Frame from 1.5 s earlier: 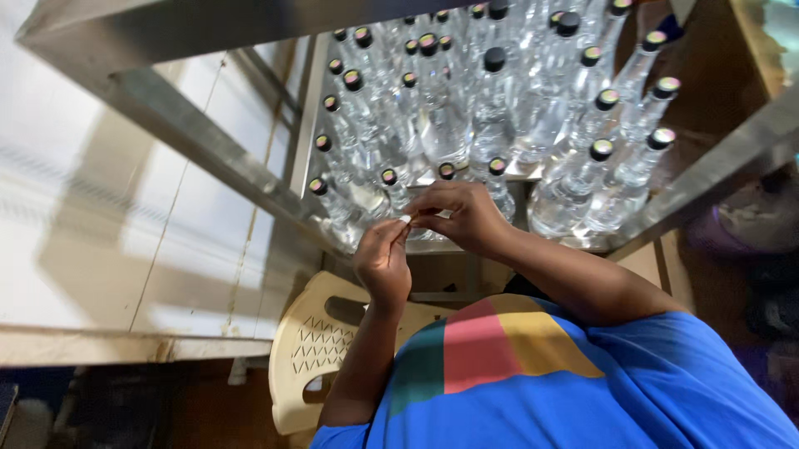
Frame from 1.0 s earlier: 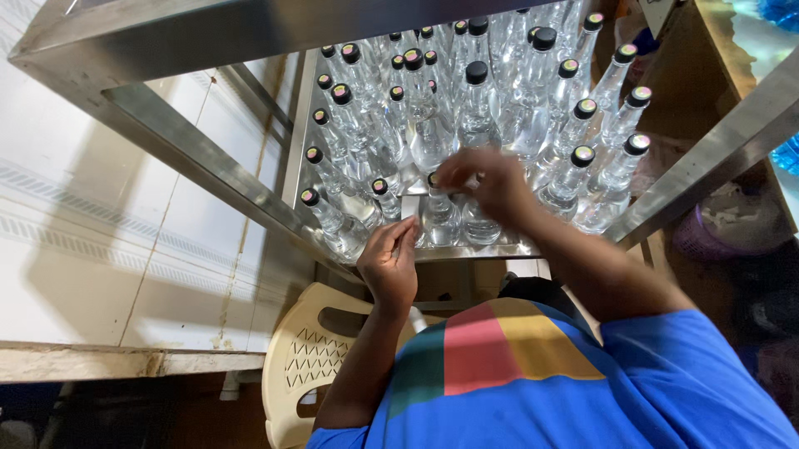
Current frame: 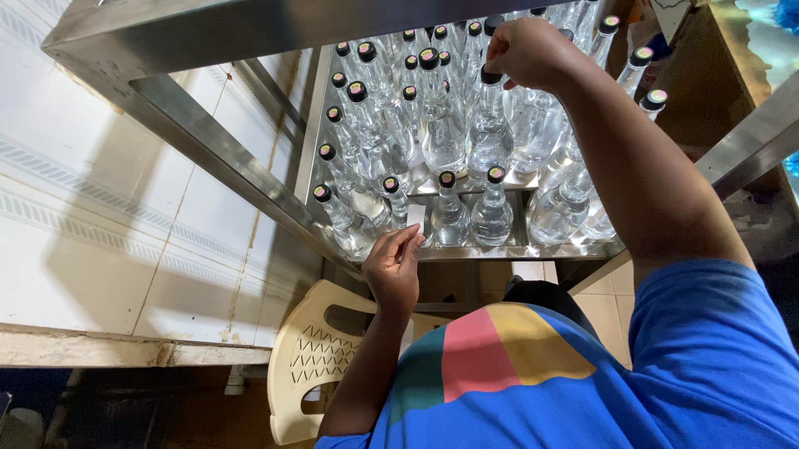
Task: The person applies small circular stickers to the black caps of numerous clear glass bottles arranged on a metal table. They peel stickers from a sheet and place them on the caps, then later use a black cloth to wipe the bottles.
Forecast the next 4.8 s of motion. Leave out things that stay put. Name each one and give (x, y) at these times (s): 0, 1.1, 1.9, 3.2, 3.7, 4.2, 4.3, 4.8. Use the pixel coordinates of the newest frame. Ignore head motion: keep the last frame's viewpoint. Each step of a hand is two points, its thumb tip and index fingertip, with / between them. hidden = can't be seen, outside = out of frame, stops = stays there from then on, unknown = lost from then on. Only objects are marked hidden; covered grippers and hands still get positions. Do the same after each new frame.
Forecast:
white sticker backing strip: (416, 218) (554, 252) outside hidden hidden hidden hidden hidden
left hand: (419, 237)/(416, 228) (543, 290)/(515, 229) outside (727, 116)/(698, 120) (798, 13)/(772, 14) outside outside outside
right hand: (488, 66)/(491, 67) (563, 293)/(568, 271) outside (719, 228)/(714, 225) (713, 104)/(712, 101) outside outside outside

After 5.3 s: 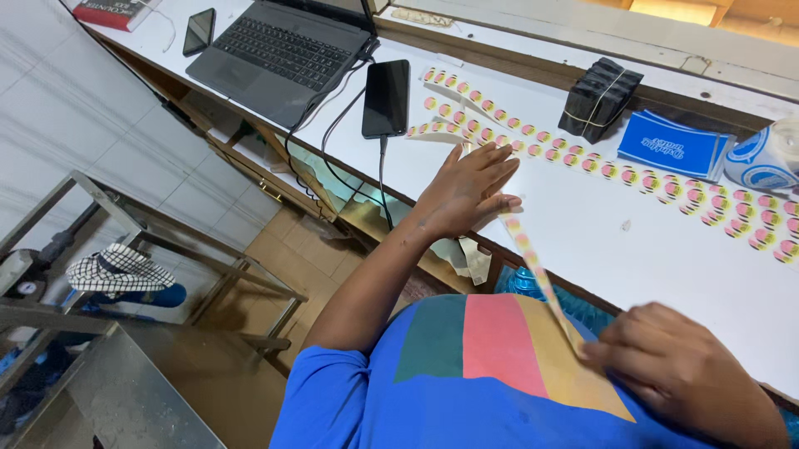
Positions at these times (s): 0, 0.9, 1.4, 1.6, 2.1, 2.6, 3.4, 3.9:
long strip of round pink and yellow stickers: (531, 259) (381, 276) (129, 335) (53, 394) (91, 377) outside outside outside
left hand: (514, 194)/(517, 161) (313, 300)/(340, 283) (50, 304)/(72, 289) outside (112, 385)/(77, 388) (185, 427)/outside outside outside
right hand: (604, 364)/(579, 347) (294, 382)/(298, 385) (219, 362)/(224, 362) (203, 332)/(206, 328) (63, 381)/(10, 401) (157, 424)/outside outside outside

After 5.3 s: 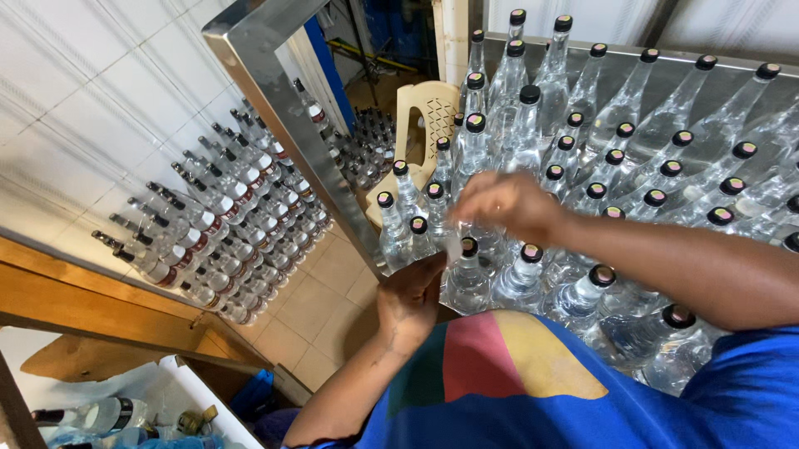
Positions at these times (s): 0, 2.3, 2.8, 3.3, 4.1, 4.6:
stack of black plastic shrink sleeves: hidden outside outside (47, 401) (756, 359) (736, 350)

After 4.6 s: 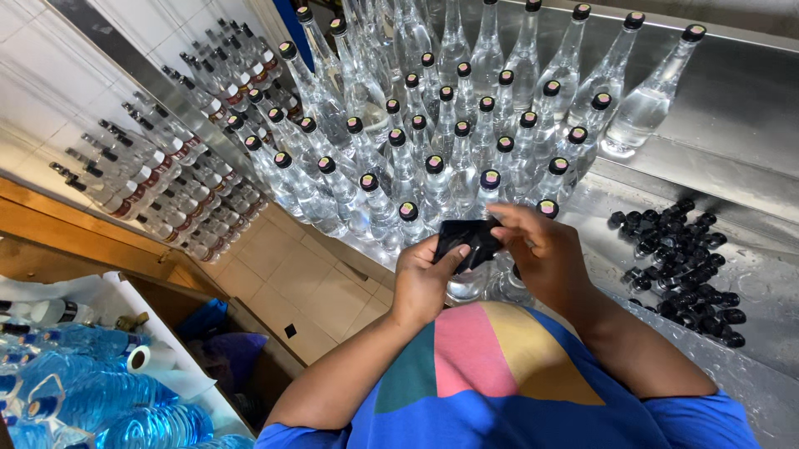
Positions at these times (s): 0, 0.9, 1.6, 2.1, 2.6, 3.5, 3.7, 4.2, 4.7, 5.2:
stack of black plastic shrink sleeves: (468, 242) (500, 237) (472, 217) (475, 225) (471, 232) (461, 227) (463, 227) (462, 228) (459, 226) (453, 231)
single black shrink sleeve: hidden hidden (712, 73) hidden hidden hidden hidden hidden hidden (644, 89)
clear glass bottle with black cap: (647, 106) (647, 106) (647, 106) (647, 106) (647, 106) (647, 106) (647, 106) (647, 106) (653, 91) (691, 88)
left hand: (466, 249)/(468, 251) (487, 246)/(497, 242) (477, 223)/(478, 210) (482, 224)/(479, 217) (479, 231)/(476, 222) (464, 232)/(462, 219) (466, 231)/(462, 219) (465, 232)/(461, 220) (462, 231)/(458, 219) (456, 234)/(452, 221)
right hand: (493, 231)/(491, 210) (543, 239)/(551, 239) (737, 79)/(728, 75) unknown

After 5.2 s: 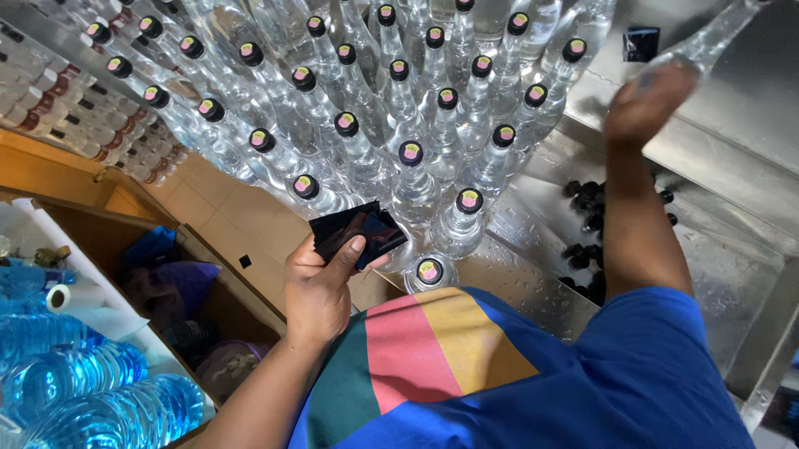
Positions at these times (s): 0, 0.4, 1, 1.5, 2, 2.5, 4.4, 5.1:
stack of black plastic shrink sleeves: (358, 234) (360, 229) (373, 225) (371, 230) (377, 231) (378, 233) (356, 246) (354, 243)
single black shrink sleeve: (640, 44) (636, 51) (631, 61) (616, 93) (603, 122) (580, 102) outside hidden
clear glass bottle with black cap: (690, 59) (688, 67) (688, 67) (688, 67) (667, 70) (639, 51) (616, 70) (616, 70)
left hand: (360, 240)/(360, 219) (362, 236)/(364, 219) (375, 231)/(377, 213) (374, 236)/(376, 221) (381, 237)/(380, 218) (381, 235)/(381, 221) (364, 250)/(369, 236) (363, 245)/(368, 232)
right hand: (643, 76)/(681, 72) (635, 35)/(640, 31) (601, 94)/(613, 64) (602, 74)/(597, 71) (620, 112)/(680, 92) (588, 99)/(640, 79) outside unknown

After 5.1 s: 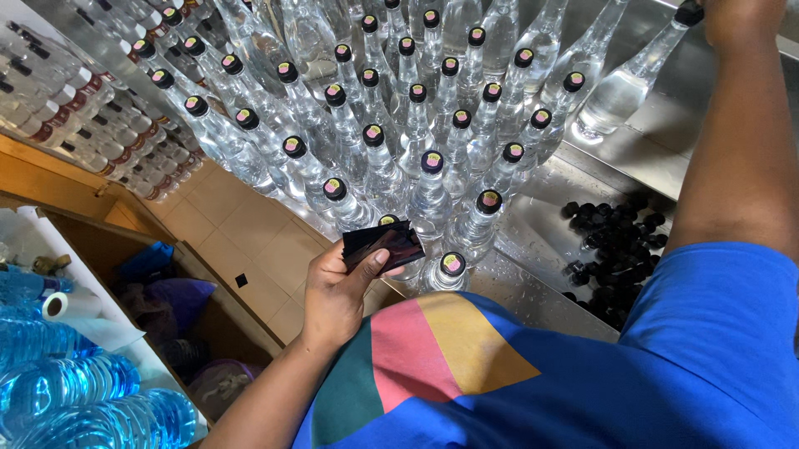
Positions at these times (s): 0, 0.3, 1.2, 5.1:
stack of black plastic shrink sleeves: (382, 247) (384, 247) (375, 235) (371, 233)
left hand: (391, 249)/(395, 237) (387, 254)/(391, 230) (390, 232)/(385, 220) (374, 236)/(370, 221)

